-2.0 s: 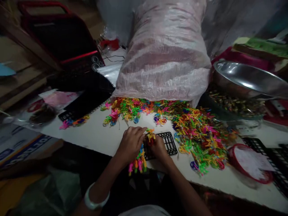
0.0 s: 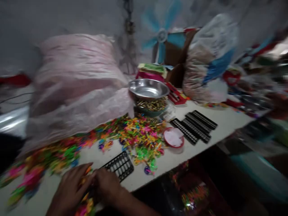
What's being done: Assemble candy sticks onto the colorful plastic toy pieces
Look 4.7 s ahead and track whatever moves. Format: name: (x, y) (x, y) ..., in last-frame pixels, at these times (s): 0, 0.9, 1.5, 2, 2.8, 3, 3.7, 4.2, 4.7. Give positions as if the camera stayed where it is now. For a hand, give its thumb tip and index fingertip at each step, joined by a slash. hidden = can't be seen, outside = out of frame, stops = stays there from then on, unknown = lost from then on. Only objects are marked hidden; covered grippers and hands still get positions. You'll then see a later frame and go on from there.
black slotted plastic rack: (108, 175) (96, 187) (104, 175) (104, 175) (103, 177) (100, 183) (102, 182) stops
yellow and blue plastic toy: hidden (107, 166) (97, 192) (94, 198) (88, 206) (88, 206) hidden hidden hidden
green and red plastic toy: hidden hidden hidden hidden hidden (127, 135) (107, 165) (100, 170) hidden
left hand: (92, 176)/(92, 167) (90, 176)/(93, 169) (92, 172)/(94, 161) (96, 190)/(98, 183) (94, 188)/(98, 184) (89, 196)/(94, 182) (90, 172)/(96, 167) (94, 171)/(96, 168) (93, 172)/(95, 169)
right hand: (91, 190)/(90, 182) (113, 167)/(114, 167) (107, 193)/(100, 192) (107, 196)/(98, 193) (127, 144)/(127, 142) (125, 140)/(127, 139) (100, 173)/(101, 172) (103, 173)/(98, 175) (127, 151)/(129, 149)

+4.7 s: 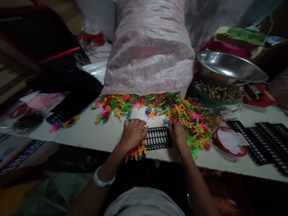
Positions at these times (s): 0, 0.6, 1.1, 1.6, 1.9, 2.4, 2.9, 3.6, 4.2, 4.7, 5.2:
black slotted plastic rack: (151, 138) (149, 138) (152, 138) (151, 134) (151, 133) (149, 134) (147, 136) (147, 138) (146, 140) (147, 142) (148, 140)
yellow, pink and blue plastic toy: (171, 124) (161, 141) (153, 154) (149, 148) (149, 146) (147, 141) (140, 154) stops
green and yellow plastic toy: hidden hidden hidden hidden hidden hidden hidden (166, 131) (156, 126) (153, 131) hidden
left hand: (147, 127)/(146, 126) (150, 139)/(152, 132) (150, 144)/(151, 141) (150, 141)/(145, 138) (151, 142)/(146, 136) (148, 138)/(146, 134) (147, 139)/(147, 133) (145, 142)/(142, 125) (146, 144)/(143, 126) (147, 147)/(143, 128) (148, 136)/(150, 125)
right hand: (170, 126)/(171, 126) (158, 142)/(156, 137) (150, 153)/(144, 146) (147, 148)/(143, 144) (144, 146)/(142, 143) (143, 144)/(139, 141) (183, 129)/(181, 127) (173, 132)/(170, 130) (156, 132)/(158, 128) (148, 132)/(149, 127) (146, 135)/(143, 133)

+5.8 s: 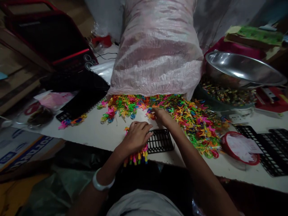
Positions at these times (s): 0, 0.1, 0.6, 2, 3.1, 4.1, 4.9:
pink and orange plastic toy: (152, 113) (152, 114) (160, 115) (156, 151) (151, 148) (147, 156) (147, 156)
green and purple plastic toy: hidden hidden hidden hidden hidden (164, 141) (154, 133)
left hand: (152, 133)/(153, 127) (152, 133)/(153, 127) (152, 133)/(154, 127) (155, 148)/(154, 143) (152, 147)/(152, 139) (152, 140)/(152, 130) (150, 134)/(152, 127)
right hand: (155, 116)/(151, 112) (154, 116)/(151, 113) (159, 117)/(158, 117) (152, 152)/(148, 149) (147, 148)/(146, 147) (166, 147)/(170, 147) (150, 137)/(150, 136)

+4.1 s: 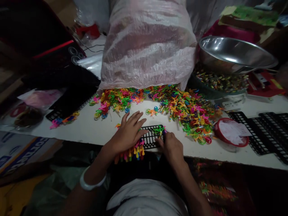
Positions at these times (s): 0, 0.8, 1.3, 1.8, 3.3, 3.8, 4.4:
black slotted plastic rack: (143, 137) (143, 137) (144, 136) (144, 136) (142, 136) (143, 132) (143, 130)
green and purple plastic toy: (160, 132) (149, 125) hidden hidden hidden hidden hidden
yellow and pink plastic toy: hidden hidden (173, 119) (181, 123) (144, 127) hidden hidden
orange and red plastic toy: hidden hidden hidden hidden (168, 115) (157, 136) (147, 141)
left hand: (146, 132)/(146, 122) (144, 126)/(146, 119) (147, 125)/(146, 125) (147, 124)/(146, 123) (149, 124)/(145, 120) (147, 131)/(150, 121) (151, 136)/(151, 128)
right hand: (161, 138)/(165, 138) (145, 130)/(145, 128) (169, 122)/(170, 120) (177, 124)/(177, 122) (163, 118)/(167, 114) (151, 141)/(153, 138) (146, 142)/(144, 141)

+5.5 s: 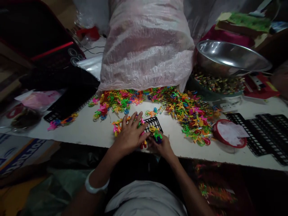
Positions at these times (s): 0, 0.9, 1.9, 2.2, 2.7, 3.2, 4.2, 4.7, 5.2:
green, yellow and blue plastic toy: (156, 134) (146, 139) stops
yellow and red plastic toy: hidden hidden (169, 119) (159, 123) (151, 125) (152, 125) (146, 123) hidden hidden
green and blue plastic toy: hidden hidden hidden hidden hidden hidden (177, 100) (155, 116) (152, 117)
left hand: (148, 133)/(148, 125) (147, 133)/(146, 130) (148, 130)/(146, 116) (147, 125)/(146, 118) (145, 125)/(149, 115) (145, 125)/(150, 115) (151, 123)/(145, 120) (149, 123)/(150, 116) (148, 121)/(148, 108)
right hand: (150, 138)/(150, 136) (157, 122)/(153, 120) (167, 120)/(168, 119) (153, 124)/(154, 123) (149, 127)/(146, 126) (148, 128)/(146, 126) (176, 106)/(176, 105) (151, 122)/(151, 119) (151, 123)/(148, 119)

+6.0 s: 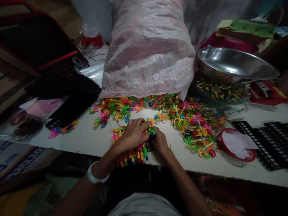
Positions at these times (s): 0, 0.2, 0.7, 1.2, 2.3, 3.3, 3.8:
orange and green plastic toy: hidden hidden hidden (162, 114) (149, 151) (149, 155) (149, 155)
left hand: (148, 132)/(151, 123) (149, 134)/(149, 124) (149, 133)/(148, 125) (150, 133)/(148, 125) (153, 152)/(151, 144) (150, 145)/(149, 143) (150, 145)/(149, 144)
right hand: (151, 135)/(147, 129) (149, 135)/(146, 129) (163, 112)/(161, 112) (164, 116)/(161, 113) (145, 152)/(146, 147) (174, 119)/(175, 118) (180, 113)/(179, 113)

